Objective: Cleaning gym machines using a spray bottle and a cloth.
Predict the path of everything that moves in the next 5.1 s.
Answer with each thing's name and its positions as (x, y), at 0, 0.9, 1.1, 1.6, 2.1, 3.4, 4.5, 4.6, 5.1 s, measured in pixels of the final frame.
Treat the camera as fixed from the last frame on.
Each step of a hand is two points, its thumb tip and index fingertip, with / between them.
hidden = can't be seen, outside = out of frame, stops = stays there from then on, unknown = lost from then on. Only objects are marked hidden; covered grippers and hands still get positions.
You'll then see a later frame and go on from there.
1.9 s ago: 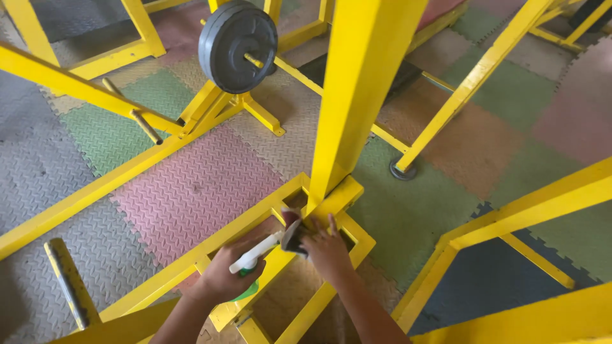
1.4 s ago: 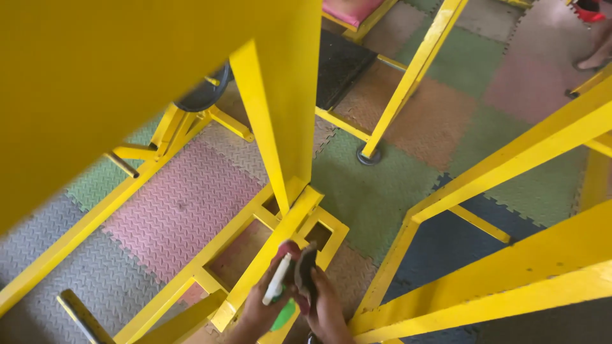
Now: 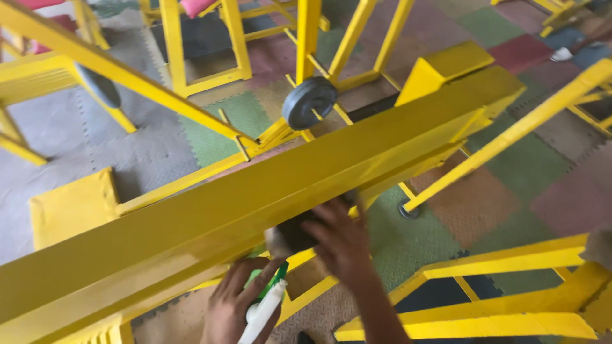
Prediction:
green spray bottle with white nozzle: (262, 304) outside outside outside outside outside outside outside outside
dark red and black cleaning cloth: (304, 229) (193, 315) (246, 283) (233, 334) outside outside outside outside outside
left hand: (276, 299)/(277, 259) outside/(135, 333) outside/(125, 337) outside/(144, 335) outside outside outside outside outside
right hand: (314, 244)/(308, 223) (218, 320)/(200, 304) (272, 289)/(277, 267) outside/(252, 342) outside outside unknown

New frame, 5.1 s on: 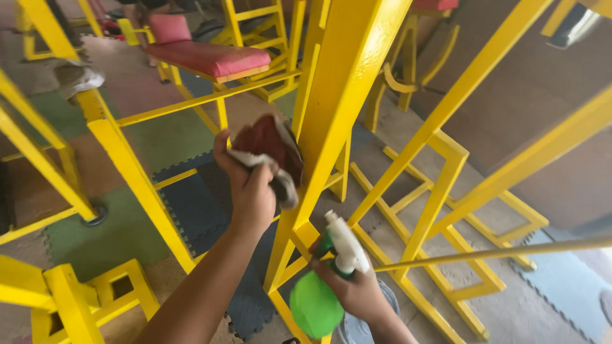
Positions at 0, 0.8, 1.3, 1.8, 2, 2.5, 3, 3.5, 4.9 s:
green spray bottle with white nozzle: (329, 283) (345, 209) (351, 228) (333, 237) (330, 239) (330, 240) (334, 227) (330, 234) (339, 248)
dark red and black cleaning cloth: (270, 157) (305, 91) (330, 25) (289, 150) (292, 155) (297, 157) (298, 161) (296, 165) (291, 245)
left hand: (267, 166)/(230, 130) (323, 96)/(281, 36) (365, 45)/outside (311, 148)/(271, 122) (322, 154)/(273, 124) (325, 157)/(280, 126) (322, 159)/(278, 128) (320, 160)/(278, 129) (322, 265)/(312, 223)
right hand: (316, 266)/(320, 238) (330, 185)/(330, 169) (335, 204)/(333, 177) (328, 231)/(324, 196) (327, 235)/(318, 201) (328, 238)/(314, 210) (343, 225)/(328, 202) (325, 231)/(317, 207) (332, 235)/(334, 203)

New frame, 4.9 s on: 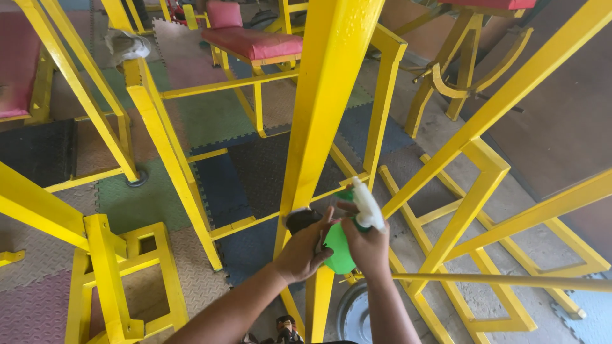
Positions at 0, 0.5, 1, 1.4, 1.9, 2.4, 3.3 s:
green spray bottle with white nozzle: (350, 234) (393, 257) (380, 279) (350, 282) (301, 260) (280, 239) (284, 200)
dark red and black cleaning cloth: (305, 224) (314, 213) (296, 216) (308, 228) (283, 217) (315, 217) (342, 191)
left hand: (331, 247)/(329, 207) (356, 239)/(343, 241) (322, 242)/(325, 226) (293, 228)/(298, 214) (316, 283)/(306, 231) (296, 231)/(294, 215) (303, 195)/(296, 183)
right hand: (345, 220)/(353, 190) (395, 240)/(411, 206) (377, 264)/(383, 227) (345, 266)/(345, 231) (284, 248)/(304, 198) (305, 252)/(297, 225) (347, 186)/(332, 172)

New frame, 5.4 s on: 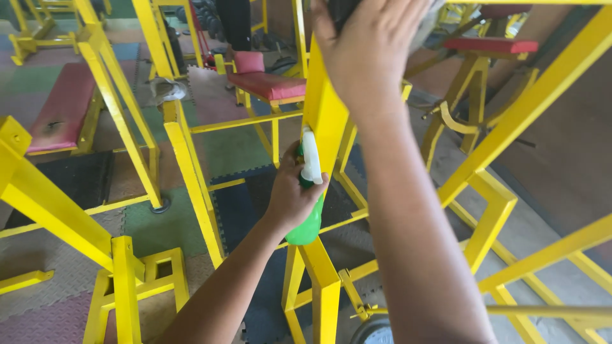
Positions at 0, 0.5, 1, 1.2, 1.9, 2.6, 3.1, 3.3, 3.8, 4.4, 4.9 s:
green spray bottle with white nozzle: (308, 193) (297, 248) (286, 306) (289, 308) (275, 333) outside outside outside outside outside outside
dark red and black cleaning cloth: hidden (344, 152) (341, 254) (343, 241) (341, 249) (328, 279) (330, 315) (334, 295) (332, 254) (339, 342) outside
left hand: (327, 179)/(321, 168) (314, 237)/(304, 207) (303, 301)/(298, 298) (303, 304)/(297, 302) (291, 332)/(283, 330) outside outside outside outside outside outside

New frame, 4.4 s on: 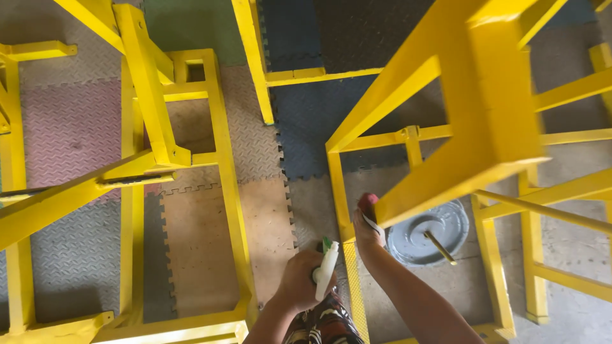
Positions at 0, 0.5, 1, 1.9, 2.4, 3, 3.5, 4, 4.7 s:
green spray bottle with white nozzle: (322, 274) (324, 227) (330, 227) (348, 239) (352, 236) (339, 268) (343, 277) (364, 296) (353, 314)
dark red and black cleaning cloth: (369, 211) (352, 217) (352, 229) (357, 223) (354, 226) (373, 171) (430, 172) (468, 184) (490, 227)
left hand: (335, 274)/(329, 269) (336, 232)/(331, 224) (342, 229)/(337, 229) (360, 242)/(356, 236) (363, 242)/(362, 234) (359, 276)/(350, 266) (370, 287)/(356, 279) (392, 302)/(378, 291) (389, 310)/(373, 305)
right hand: (368, 226)/(358, 215) (358, 227)/(350, 221) (344, 231)/(340, 221) (369, 210)/(358, 204) (369, 219)/(357, 210) (384, 158)/(375, 147) (469, 152)/(437, 141) (419, 207)/(428, 160) (441, 251)/(453, 203)

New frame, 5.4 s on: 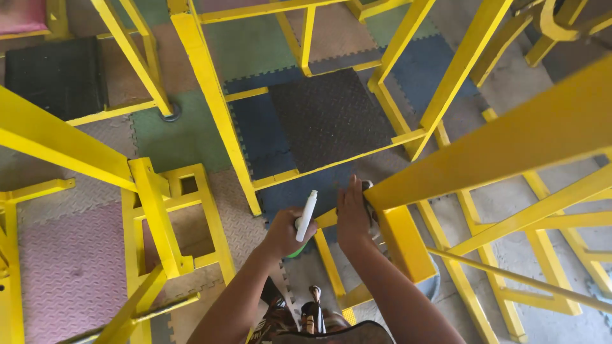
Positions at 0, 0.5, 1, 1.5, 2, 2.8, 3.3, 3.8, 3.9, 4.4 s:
green spray bottle with white nozzle: (301, 227) (296, 227) (299, 218) (297, 213) (302, 205) (308, 208) (254, 204) (214, 185) (207, 177) (179, 113)
dark red and black cleaning cloth: (369, 208) (359, 215) (339, 219) (330, 226) (337, 220) (375, 214) (340, 197) (248, 161) (238, 150) (175, 55)
left hand: (316, 226)/(310, 226) (305, 231)/(300, 230) (307, 220)/(305, 218) (305, 217)/(302, 212) (310, 207)/(306, 208) (321, 208)/(318, 205) (271, 204)/(267, 207) (230, 174)/(226, 179) (222, 161)/(219, 168) (190, 97)/(190, 104)
right hand: (350, 217)/(343, 187) (351, 220)/(348, 206) (343, 221)/(331, 211) (329, 227)/(325, 221) (327, 220)/(331, 209) (354, 212)/(363, 203) (339, 197)/(344, 192) (252, 150)/(240, 153) (243, 134)/(233, 135) (177, 72)/(167, 37)

